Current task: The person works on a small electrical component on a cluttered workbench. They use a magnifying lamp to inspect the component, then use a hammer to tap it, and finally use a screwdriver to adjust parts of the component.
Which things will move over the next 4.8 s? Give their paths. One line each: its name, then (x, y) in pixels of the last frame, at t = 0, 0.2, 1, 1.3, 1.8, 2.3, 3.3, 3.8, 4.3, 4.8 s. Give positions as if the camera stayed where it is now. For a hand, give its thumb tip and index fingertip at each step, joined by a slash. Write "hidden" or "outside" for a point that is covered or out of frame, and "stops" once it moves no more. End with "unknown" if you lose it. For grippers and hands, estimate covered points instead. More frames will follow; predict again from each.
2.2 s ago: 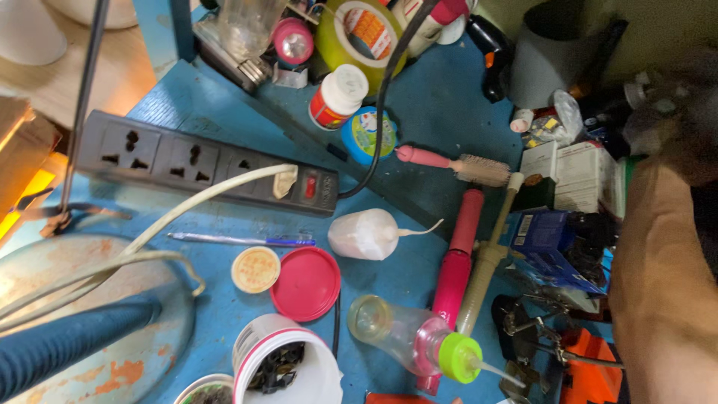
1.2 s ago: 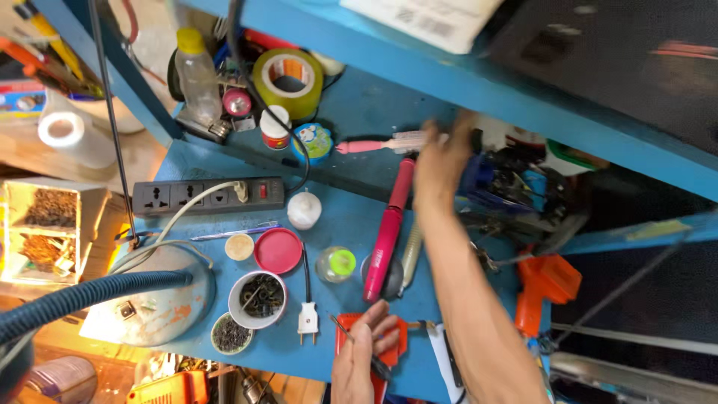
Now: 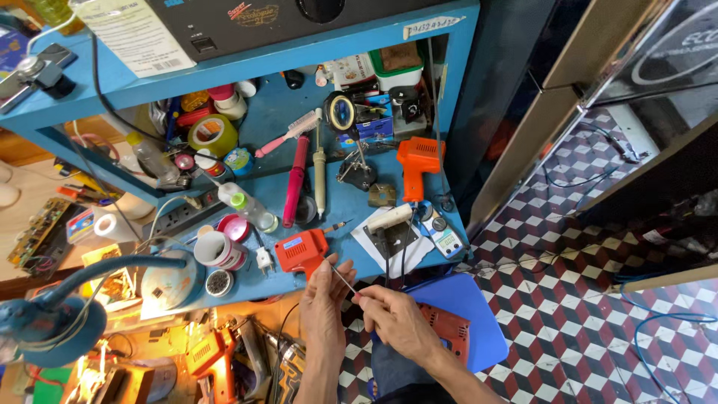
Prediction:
screwdriver with black and red handle: (357, 293) (358, 300) (357, 307) (345, 307) (330, 296) (280, 355) outside outside outside outside
left hand: (322, 267)/(334, 258) (317, 266)/(329, 262) (302, 290)/(319, 293) (292, 328)/(310, 325) (288, 350)/(304, 345) (269, 395)/(281, 390) outside outside outside outside
right hand: (364, 298)/(354, 302) (363, 299)/(349, 309) (364, 315)/(358, 311) (353, 302)/(342, 301) (312, 310)/(310, 312) (269, 366)/(270, 367) outside outside outside outside

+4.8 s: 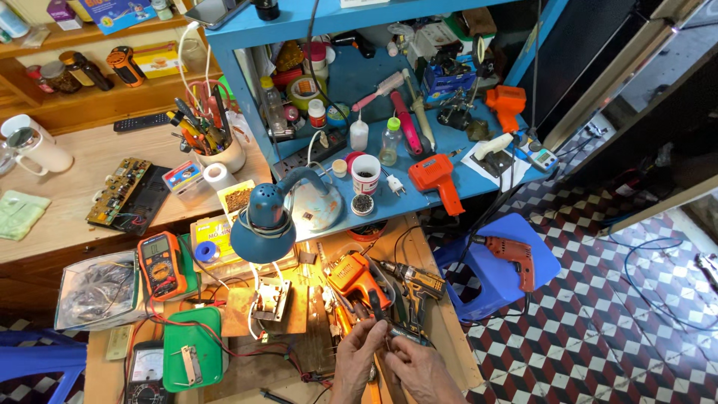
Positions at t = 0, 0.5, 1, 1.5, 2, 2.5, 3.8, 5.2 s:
screwdriver with black and red handle: (388, 340) (367, 323) (383, 303) (502, 250) (471, 204) (464, 201) (461, 208) (451, 224)
beige curling iron: (418, 109) (418, 109) (418, 109) (418, 109) (417, 115) (395, 119) (373, 155) (373, 155)
pink hair straightener: (405, 122) (405, 122) (405, 122) (405, 122) (411, 111) (407, 102) (400, 241) (400, 241)
small piece of copper wire: hidden hidden hidden hidden hidden (431, 113) (412, 114) (431, 224)
left hand: (379, 326)/(384, 325) (360, 314)/(363, 313) (386, 302)/(371, 295) (457, 259)/(465, 237) (428, 153)/(425, 143) (414, 148)/(401, 124) (409, 119)/(406, 118) (427, 234)/(421, 233)
right hand: (387, 355)/(390, 352) (404, 362)/(402, 362) (444, 305)/(428, 304) (501, 239)/(484, 245) (464, 207)/(460, 213) (457, 201)/(452, 209) (454, 210)/(451, 213) (440, 231)/(435, 230)

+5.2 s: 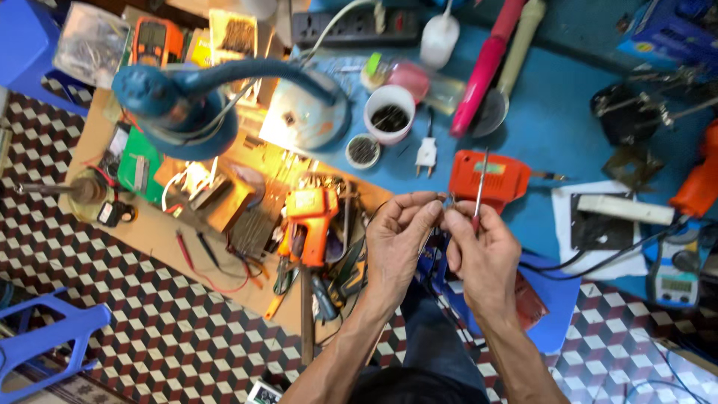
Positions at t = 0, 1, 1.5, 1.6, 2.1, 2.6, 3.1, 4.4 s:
screwdriver with black and red handle: (476, 219) (305, 288) (301, 268) (299, 258) (283, 208) (277, 194) (274, 192) (275, 203)
small piece of copper wire: (444, 202) (277, 295) (279, 277) (278, 270) (257, 212) (251, 197) (247, 196) (256, 204)
left hand: (430, 208)/(431, 197) (267, 297)/(278, 278) (270, 272)/(280, 262) (267, 265)/(278, 256) (248, 218)/(256, 211) (236, 203)/(248, 197) (234, 205)/(244, 196) (246, 207)/(263, 199)
right hand: (451, 216)/(452, 207) (289, 288)/(293, 288) (287, 273)/(291, 273) (286, 265)/(290, 265) (273, 209)/(273, 202) (269, 192)/(270, 193) (265, 193)/(268, 194) (263, 207)/(270, 209)

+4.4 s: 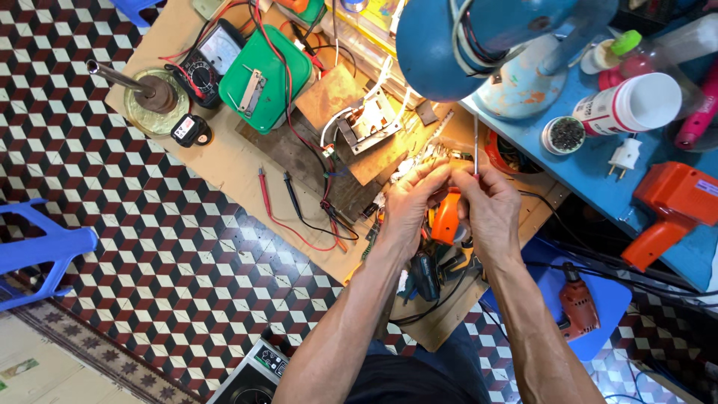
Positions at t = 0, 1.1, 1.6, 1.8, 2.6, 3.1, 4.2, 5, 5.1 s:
screwdriver with black and red handle: (476, 172) (595, 215) (688, 203) outside (558, 283) (289, 291) (344, 181) (357, 179) (358, 173)
small piece of copper wire: (451, 168) (554, 210) hidden hidden hidden (258, 279) (321, 160) (337, 152) (336, 148)
left hand: (436, 169)/(446, 163) (538, 227)/(537, 217) (457, 192)/(461, 185) (470, 223)/(474, 222) (411, 260)/(414, 249) (239, 290)/(254, 282) (313, 144)/(325, 156) (324, 136)/(332, 143) (322, 141)/(328, 146)
right hand: (462, 173)/(457, 176) (576, 206)/(567, 211) (670, 195)/(663, 196) outside (532, 269)/(513, 277) (265, 287)/(270, 278) (330, 162)/(333, 168) (345, 160)/(349, 161) (343, 157)/(349, 154)

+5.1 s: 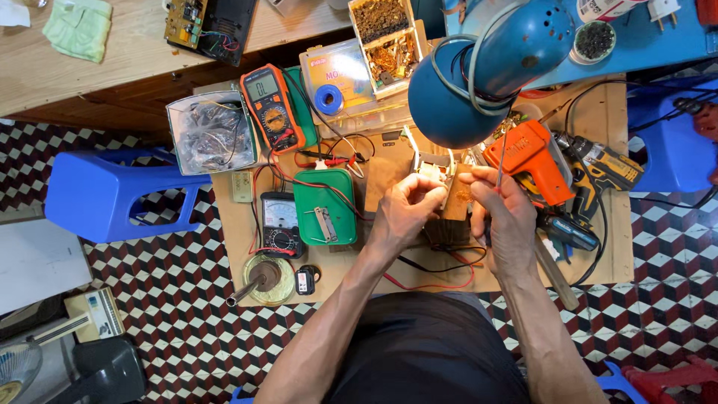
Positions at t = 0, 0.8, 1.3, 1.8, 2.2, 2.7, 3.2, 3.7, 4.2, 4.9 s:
screwdriver with black and red handle: (497, 189) (480, 191) (485, 198) (491, 190) (494, 185) (484, 185) (470, 190) (464, 204) (463, 204) (470, 208)
small piece of copper wire: (460, 186) (451, 196) (458, 201) (458, 198) (463, 194) (455, 191) (443, 195) (438, 203) stops
small transformer with white leads: (433, 171) (433, 171) (433, 171) (433, 171) (433, 177) (432, 180) (425, 178) stops
left hand: (441, 191)/(443, 190) (445, 208)/(444, 206) (449, 200)/(452, 207) (451, 198)/(443, 198) (438, 191)/(416, 180) (446, 196)/(412, 158) (423, 199)/(410, 148) (430, 208)/(434, 205) (419, 208)/(426, 208) (429, 204)/(435, 201)
right hand: (476, 188)/(472, 181) (468, 191)/(454, 194) (468, 198)/(463, 200) (472, 190)/(466, 196) (475, 182)/(470, 187) (463, 181)/(461, 181) (451, 185)/(450, 185) (446, 199)/(447, 198) (449, 200)/(447, 203) (448, 210)/(448, 209)

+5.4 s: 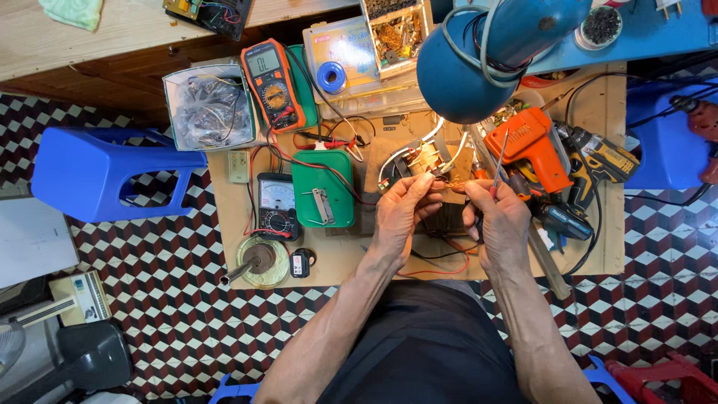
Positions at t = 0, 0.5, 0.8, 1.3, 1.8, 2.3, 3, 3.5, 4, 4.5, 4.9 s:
screwdriver with black and red handle: (492, 189) (499, 187) (506, 190) (495, 204) (483, 195) (487, 190) (485, 188) (488, 186) (496, 143) (497, 131) (482, 148)
small piece of copper wire: (451, 186) (462, 201) (468, 198) (456, 201) (453, 187) (459, 194) (455, 206) (455, 204) (462, 160) (466, 140) (462, 152)
left hand: (423, 180)/(429, 182) (453, 210)/(451, 221) (425, 180)/(430, 184) (414, 172)/(424, 177) (435, 183)/(446, 187) (444, 191)/(448, 192) (433, 191)/(439, 196) (433, 193)/(436, 192) (445, 158)/(450, 159) (452, 125)/(459, 131) (456, 138)/(462, 144)
right hand: (471, 186)/(472, 185) (476, 185)/(468, 187) (484, 186)/(481, 186) (471, 199)/(470, 201) (461, 195)/(458, 186) (475, 192)/(466, 197) (473, 190)/(471, 201) (475, 189)/(472, 192) (479, 144)/(477, 152) (481, 123)/(480, 136) (470, 150)/(464, 159)

